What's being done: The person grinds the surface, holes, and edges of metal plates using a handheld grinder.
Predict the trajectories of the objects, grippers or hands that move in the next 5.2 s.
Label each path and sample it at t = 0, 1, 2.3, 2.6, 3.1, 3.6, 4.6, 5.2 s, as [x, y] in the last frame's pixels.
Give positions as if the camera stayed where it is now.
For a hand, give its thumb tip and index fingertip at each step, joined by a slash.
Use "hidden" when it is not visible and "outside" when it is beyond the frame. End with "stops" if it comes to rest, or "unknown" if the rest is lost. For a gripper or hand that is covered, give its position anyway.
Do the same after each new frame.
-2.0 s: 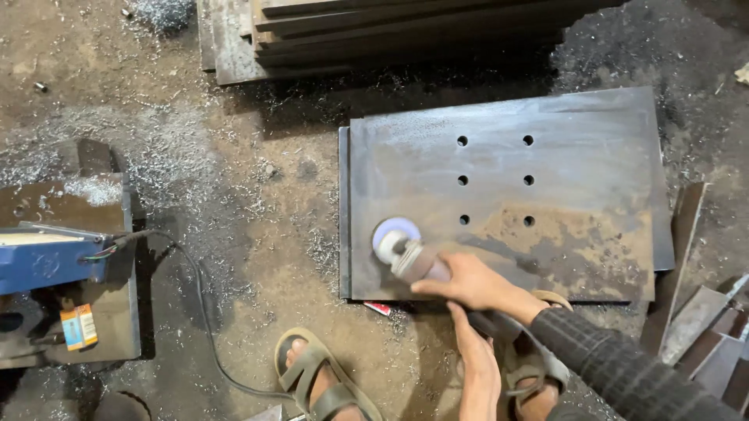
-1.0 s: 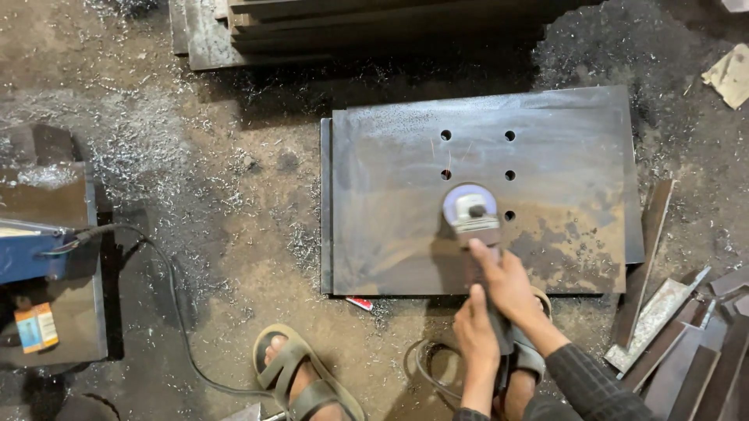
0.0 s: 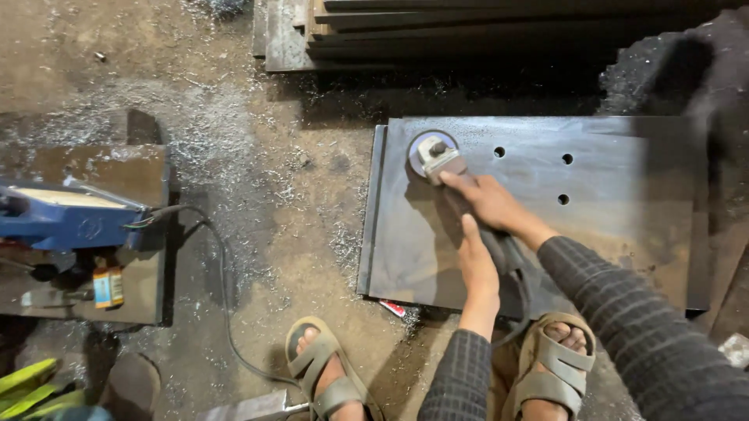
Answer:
corded angle grinder with purple disc: [460, 196] [502, 209] [489, 264] [590, 260] [525, 293] [532, 286] [497, 303] [560, 234]
left hand: [466, 222]/[482, 227] [574, 278]/[552, 267] [498, 290]/[514, 281] [568, 293]/[572, 292] [513, 317]/[534, 309] [522, 312]/[540, 309] [501, 333]/[512, 321] [544, 287]/[561, 290]
right hand: [447, 181]/[455, 199] [484, 208]/[500, 212] [474, 266]/[493, 264] [576, 243]/[572, 265] [511, 294]/[533, 293] [519, 283]/[534, 279] [484, 305]/[499, 286] [544, 217]/[547, 233]

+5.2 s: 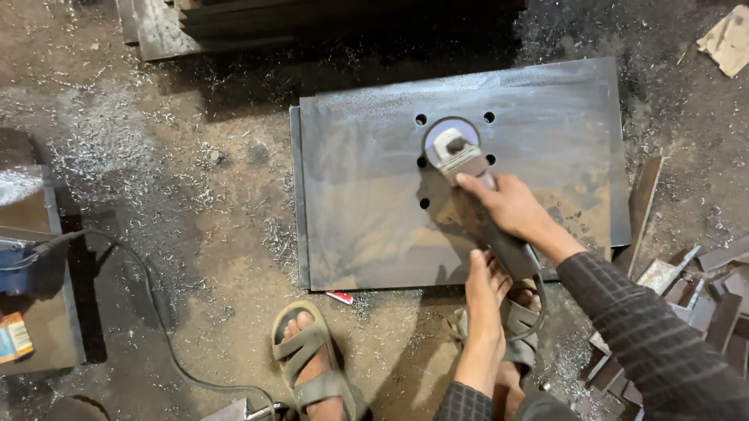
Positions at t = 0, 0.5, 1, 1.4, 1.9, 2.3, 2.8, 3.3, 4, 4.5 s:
corded angle grinder with purple disc: [482, 196] [391, 285] [524, 199] [583, 220] [525, 181] [536, 165] [480, 205] [452, 199] [420, 147] [396, 225]
left hand: [474, 254]/[494, 249] [412, 307]/[433, 284] [494, 260]/[504, 255] [518, 273]/[530, 271] [513, 270]/[524, 269] [502, 264]/[513, 261] [482, 265]/[511, 264] [455, 263]/[472, 253] [441, 263]/[454, 248] [442, 264]/[452, 256]
right hand: [462, 183]/[472, 196] [372, 299]/[401, 277] [520, 176]/[518, 202] [583, 186]/[568, 207] [518, 153]/[521, 177] [528, 135]/[528, 167] [466, 202]/[480, 198] [431, 194]/[454, 198] [393, 127]/[414, 150] [370, 234]/[393, 216]

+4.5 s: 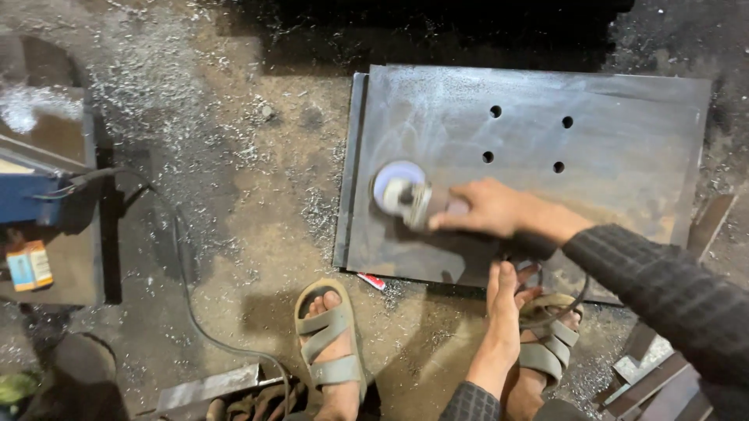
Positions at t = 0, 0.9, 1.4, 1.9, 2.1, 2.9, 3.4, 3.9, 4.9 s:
corded angle grinder with purple disc: [459, 216] [458, 229] [557, 240] [435, 310] [450, 291] [474, 285] [459, 285] [439, 291] [508, 294]
left hand: [503, 267]/[502, 258] [488, 262]/[493, 262] [524, 273]/[538, 269] [448, 328]/[451, 313] [461, 316]/[458, 304] [477, 316]/[483, 297] [467, 314]/[469, 297] [452, 317]/[457, 298] [502, 316]/[511, 294]
right hand: [435, 222]/[453, 206] [440, 232]/[460, 227] [549, 222]/[547, 243] [418, 338]/[445, 310] [430, 309]/[462, 293] [447, 294]/[471, 285] [433, 295]/[459, 285] [418, 301]/[449, 293] [499, 301]/[513, 290]

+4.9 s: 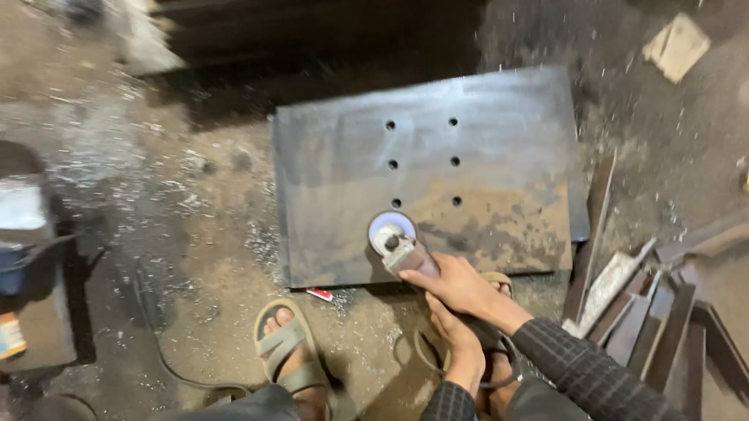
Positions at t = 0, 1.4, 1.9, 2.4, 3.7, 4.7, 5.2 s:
corded angle grinder with purple disc: [427, 275] [433, 313] [490, 277] [413, 281] [437, 268] [403, 283] [460, 254]
left hand: [429, 296]/[441, 280] [432, 329]/[442, 313] [479, 292]/[470, 288] [401, 295]/[423, 283] [427, 284]/[447, 286] [395, 296]/[430, 290] [443, 273]/[457, 291]
right hand: [408, 275]/[428, 269] [424, 306]/[432, 308] [489, 264]/[481, 272] [392, 280]/[415, 272] [422, 260]/[434, 265] [388, 279]/[410, 276] [452, 244]/[462, 225]

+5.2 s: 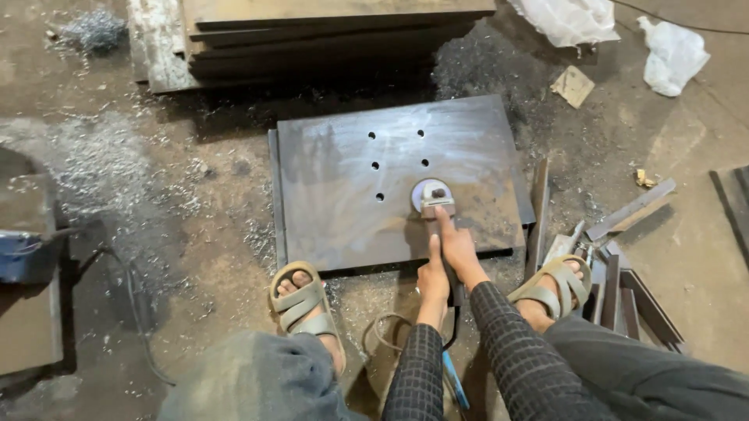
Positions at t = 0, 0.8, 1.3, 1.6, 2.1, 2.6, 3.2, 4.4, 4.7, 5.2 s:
corded angle grinder with purple disc: [442, 232] [454, 221] [393, 211] [472, 220] [376, 227] [440, 251] [457, 263] [404, 265] [447, 251] [424, 256]
left hand: [433, 240]/[444, 267] [446, 225]/[445, 254] [386, 217]/[406, 236] [462, 223]/[455, 249] [373, 238]/[394, 254] [431, 258]/[435, 281] [447, 269]/[449, 291] [405, 281]/[426, 282] [436, 262]/[442, 282] [417, 271]/[434, 283]
right hand: [436, 221]/[440, 216] [456, 199]/[452, 225] [389, 207]/[390, 194] [473, 199]/[466, 223] [372, 219]/[369, 211] [438, 229]/[435, 253] [455, 240]/[451, 266] [400, 257]/[410, 272] [446, 233]/[442, 252] [417, 245]/[420, 257]

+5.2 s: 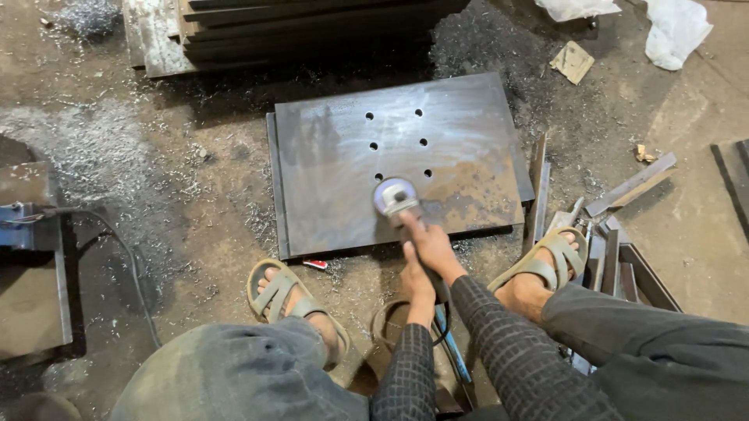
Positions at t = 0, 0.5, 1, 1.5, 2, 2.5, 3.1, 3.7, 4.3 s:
corded angle grinder with purple disc: [414, 232] [383, 245] [446, 230] [408, 264] [460, 251] [430, 230] [497, 223] [441, 198] [489, 216]
left hand: [407, 246]/[425, 259] [380, 261]/[403, 256] [430, 233]/[449, 254] [408, 267]/[438, 271] [455, 256]/[463, 275] [416, 235]/[434, 241] [488, 222]/[488, 254] [435, 200]/[444, 213] [478, 216]/[485, 244]
right hand: [406, 219]/[410, 232] [373, 234]/[389, 247] [443, 203]/[447, 224] [395, 249]/[411, 258] [465, 229]/[463, 248] [423, 215]/[430, 221] [507, 198]/[494, 224] [440, 176]/[448, 204] [483, 201]/[485, 196]

